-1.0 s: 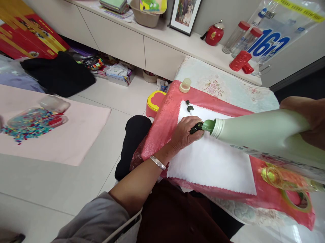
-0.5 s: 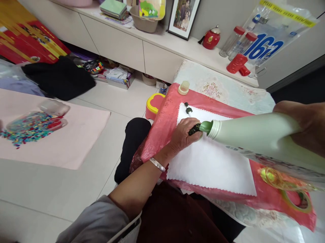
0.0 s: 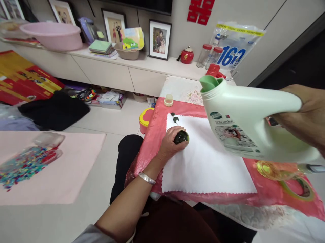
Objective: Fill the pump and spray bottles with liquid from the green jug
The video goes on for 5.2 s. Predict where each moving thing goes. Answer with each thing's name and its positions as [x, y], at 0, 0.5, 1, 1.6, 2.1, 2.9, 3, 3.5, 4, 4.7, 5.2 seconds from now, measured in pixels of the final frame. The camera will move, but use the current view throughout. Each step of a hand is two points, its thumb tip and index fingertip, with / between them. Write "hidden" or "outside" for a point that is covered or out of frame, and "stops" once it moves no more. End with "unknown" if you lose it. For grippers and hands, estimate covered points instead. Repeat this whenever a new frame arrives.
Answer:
pale green detergent jug: [249, 123] [232, 121] [235, 124] [243, 124] stops
dark pump head with tube: [175, 119] [175, 119] [175, 119] [175, 119] [177, 118] [197, 115] [190, 119] [184, 127] [180, 131] [182, 130] [182, 129]
right hand: [266, 100]/[268, 108] [244, 125]/[247, 121] [239, 134]/[241, 132] [192, 128]/[194, 128] [176, 121]/[179, 120] [192, 125]/[191, 126] [187, 128]/[185, 128] [183, 134]/[180, 132] [184, 135]/[181, 129] [175, 141]/[182, 128] [176, 142]/[182, 129]

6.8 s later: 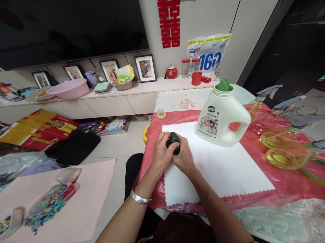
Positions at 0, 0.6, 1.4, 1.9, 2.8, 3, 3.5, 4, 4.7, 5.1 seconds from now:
dark green round bottle: [174, 146] [173, 146] [173, 146] [173, 146] [174, 146] [174, 146] [172, 146] [198, 142] [258, 154] [260, 155]
dark pump head with tube: [173, 138] [172, 138] [172, 136] [173, 136] [173, 137] [172, 138] [172, 137] [208, 130] [281, 145] [284, 145]
left hand: [175, 142]/[176, 137] [175, 143]/[174, 133] [175, 143]/[169, 131] [174, 143]/[172, 129] [176, 142]/[171, 130] [174, 143]/[171, 130] [169, 144]/[165, 134] [170, 163]/[168, 153] [172, 165]/[173, 157] [172, 166]/[174, 158]
right hand: [169, 150]/[174, 135] [169, 150]/[174, 136] [169, 149]/[173, 136] [169, 149]/[173, 136] [169, 150]/[174, 136] [169, 150]/[173, 137] [168, 151]/[174, 136] [188, 146]/[201, 131] [248, 152]/[266, 147] [250, 155]/[276, 148]

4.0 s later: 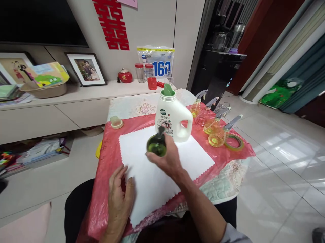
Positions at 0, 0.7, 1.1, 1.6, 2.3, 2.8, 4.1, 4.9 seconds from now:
dark green round bottle: [156, 146] [202, 142] stops
dark pump head with tube: [161, 132] [211, 132] [213, 131] stops
left hand: [131, 178]/[127, 167] [134, 179]/[134, 169] [134, 179]/[135, 170] [135, 179]/[136, 170] [134, 180]/[137, 170] [139, 186]/[145, 172] [133, 192]/[134, 169] [137, 184]/[138, 163]
right hand: [147, 153]/[158, 134] [196, 142]/[206, 135] [198, 144]/[211, 135] [198, 142]/[211, 133] [202, 151]/[216, 142] [161, 178]/[160, 168] [167, 180]/[161, 159] [169, 177]/[164, 154]

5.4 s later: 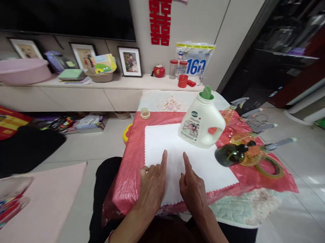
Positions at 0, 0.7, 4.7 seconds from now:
dark green round bottle: [229, 155] [229, 155] [180, 173]
dark pump head with tube: [247, 146] [247, 146] [174, 164]
left hand: [157, 172]/[164, 153] [166, 171]/[173, 162] [178, 167]/[179, 160]
right hand: [187, 174]/[185, 154] [225, 158]/[248, 157] [176, 183]/[181, 156]

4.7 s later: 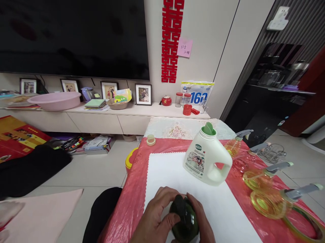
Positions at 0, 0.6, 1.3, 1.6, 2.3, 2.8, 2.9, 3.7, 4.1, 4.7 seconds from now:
dark green round bottle: [185, 221] [202, 207] [210, 211] [242, 159] [231, 133] [231, 133] [231, 132] [232, 130] [233, 130] [233, 126]
dark pump head with tube: [179, 205] [167, 168] [144, 166] [152, 171] [154, 172] stops
left hand: [182, 214]/[184, 203] [164, 175]/[164, 174] [149, 160]/[154, 163] [153, 168]/[158, 168] [154, 170]/[158, 169] stops
right hand: [180, 237]/[187, 196] [201, 221]/[203, 189] [208, 219]/[214, 189] [233, 165]/[244, 140] [230, 139]/[226, 120] [232, 138]/[224, 120] [233, 138]/[224, 120] [236, 136]/[224, 120] [238, 135]/[222, 121] [240, 131]/[221, 121]

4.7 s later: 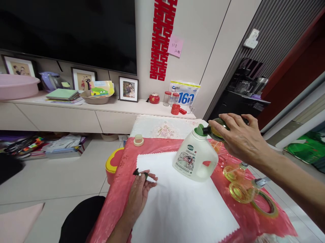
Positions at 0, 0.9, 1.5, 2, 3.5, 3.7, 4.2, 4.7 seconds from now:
dark green round bottle: [223, 128] [223, 121] [222, 118] [227, 164] [174, 234] [174, 237] [173, 240] outside
dark pump head with tube: [143, 175] [143, 175] [143, 175] [143, 173] [156, 211] [157, 210] [157, 211] [158, 214]
left hand: [145, 174]/[148, 172] [145, 174]/[149, 172] [145, 174]/[149, 172] [144, 173]/[148, 170] [160, 217]/[162, 201] [160, 218]/[162, 202] [163, 221]/[162, 204] [167, 229]/[165, 207]
right hand: [227, 133]/[212, 123] [227, 126]/[209, 122] [223, 125]/[207, 123] [223, 175]/[224, 146] outside/[176, 208] outside/[176, 209] outside/[176, 210] outside/[177, 212]

